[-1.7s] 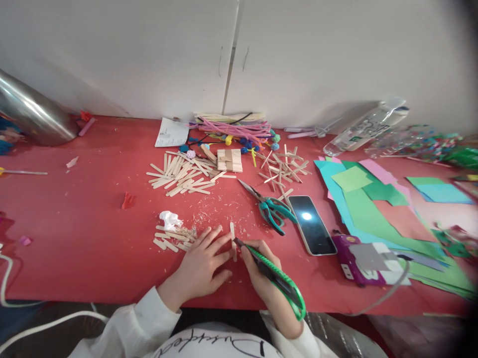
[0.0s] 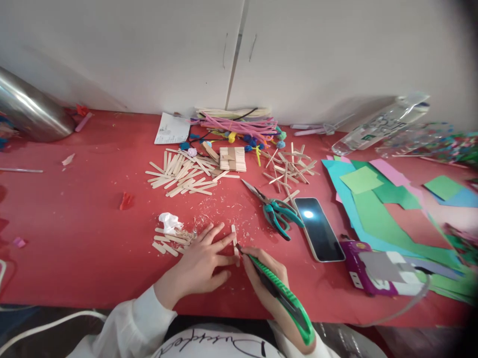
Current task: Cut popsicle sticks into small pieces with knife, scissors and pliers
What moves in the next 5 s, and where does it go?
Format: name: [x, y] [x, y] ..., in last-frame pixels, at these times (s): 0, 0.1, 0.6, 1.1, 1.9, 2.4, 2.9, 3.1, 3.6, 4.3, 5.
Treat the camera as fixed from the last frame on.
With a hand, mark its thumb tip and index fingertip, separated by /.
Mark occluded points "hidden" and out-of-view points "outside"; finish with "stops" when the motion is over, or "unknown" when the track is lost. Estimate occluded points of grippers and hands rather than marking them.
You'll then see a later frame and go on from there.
green utility knife: [278, 289] [273, 293] [279, 282] [298, 282] [250, 265] [242, 248] stops
wooden popsicle stick: [235, 245] [235, 244] [235, 245] [234, 244] [240, 200] [235, 206] [232, 198] [224, 191] [220, 189] [223, 191] [224, 195]
teal-handled needle-nose pliers: [270, 206] [270, 206] [270, 206] [270, 206] [270, 206] [270, 206] [270, 206] [268, 205] [251, 219] [242, 226] [239, 229]
left hand: [229, 271]/[239, 263] [229, 273]/[238, 264] [227, 274]/[239, 263] [246, 262]/[230, 249] [234, 204]/[228, 212] [228, 210]/[225, 208] [232, 200]/[226, 211] [225, 192]/[223, 199] [219, 192]/[219, 199] [219, 195]/[220, 199] [221, 199]/[222, 200]
right hand: [246, 256]/[239, 254] [244, 258]/[235, 254] [247, 251]/[242, 250] [263, 250]/[258, 249] [249, 238]/[235, 227] [244, 196]/[238, 200] [248, 200]/[243, 198] [263, 214]/[268, 198] [253, 230]/[246, 211] [241, 239]/[233, 223] [237, 239]/[237, 238]

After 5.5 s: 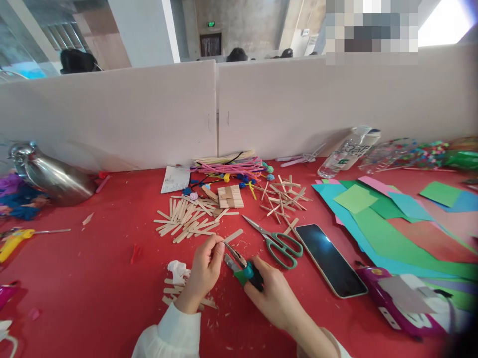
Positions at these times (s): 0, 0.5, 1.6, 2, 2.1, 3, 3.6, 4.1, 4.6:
wooden popsicle stick: [228, 240] [227, 241] [228, 241] [228, 240] [228, 240] [229, 240] [226, 239] [212, 227] [222, 234]
left hand: [225, 243]/[224, 251] [222, 241]/[222, 252] [221, 243]/[223, 254] [222, 242]/[223, 255] [221, 241]/[223, 254] [223, 242]/[224, 254] [222, 241]/[222, 254] [208, 233]/[210, 244] [216, 238]/[221, 238]
right hand: [251, 283]/[249, 279] [252, 288]/[252, 283] [250, 288]/[250, 277] [251, 287]/[251, 278] [250, 285]/[249, 274] [254, 292]/[253, 287] [252, 290]/[251, 283] [253, 296]/[253, 290] [252, 293]/[245, 281]

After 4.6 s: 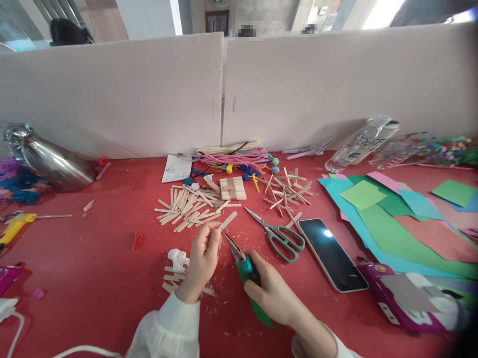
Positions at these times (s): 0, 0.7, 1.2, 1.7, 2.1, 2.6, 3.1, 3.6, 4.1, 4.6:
green utility knife: [254, 294] [254, 294] [254, 294] [254, 294] [254, 294] [254, 294] [254, 294] [254, 294] [254, 294] [268, 319]
wooden popsicle stick: [223, 225] [229, 230] [228, 230] [230, 232] [229, 230] [229, 231] [230, 230] [218, 219] [217, 218] [211, 215]
teal-handled needle-nose pliers: [246, 264] [247, 264] [246, 265] [247, 266] [247, 263] [247, 263] [247, 264] [258, 253] [264, 250] [275, 256]
left hand: [217, 229]/[222, 229] [222, 233]/[226, 232] [220, 232]/[225, 234] [223, 235]/[228, 235] [222, 233]/[227, 236] [223, 233]/[226, 235] [222, 231]/[223, 233] [216, 227]/[219, 226] [217, 225]/[216, 228] [214, 223]/[212, 227]
right hand: [251, 283]/[245, 272] [249, 281]/[245, 272] [249, 283]/[245, 275] [250, 282]/[250, 278] [249, 277]/[246, 263] [249, 277]/[247, 265] [252, 278]/[249, 266] [259, 266]/[257, 252] [257, 252]/[257, 241] [244, 258]/[240, 244]

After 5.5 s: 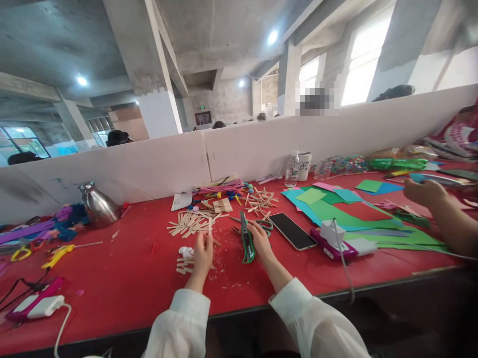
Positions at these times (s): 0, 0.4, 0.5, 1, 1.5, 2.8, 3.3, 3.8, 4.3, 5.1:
green utility knife: [246, 238] [247, 240] [247, 240] [232, 261] [236, 261] [238, 266] stops
wooden popsicle stick: [210, 229] [205, 226] [206, 226] [211, 231] [216, 231] hidden [218, 233] stops
right hand: [244, 222]/[242, 220] [244, 222]/[242, 218] [243, 223]/[241, 219] [226, 236]/[224, 232] [223, 243]/[220, 236] stops

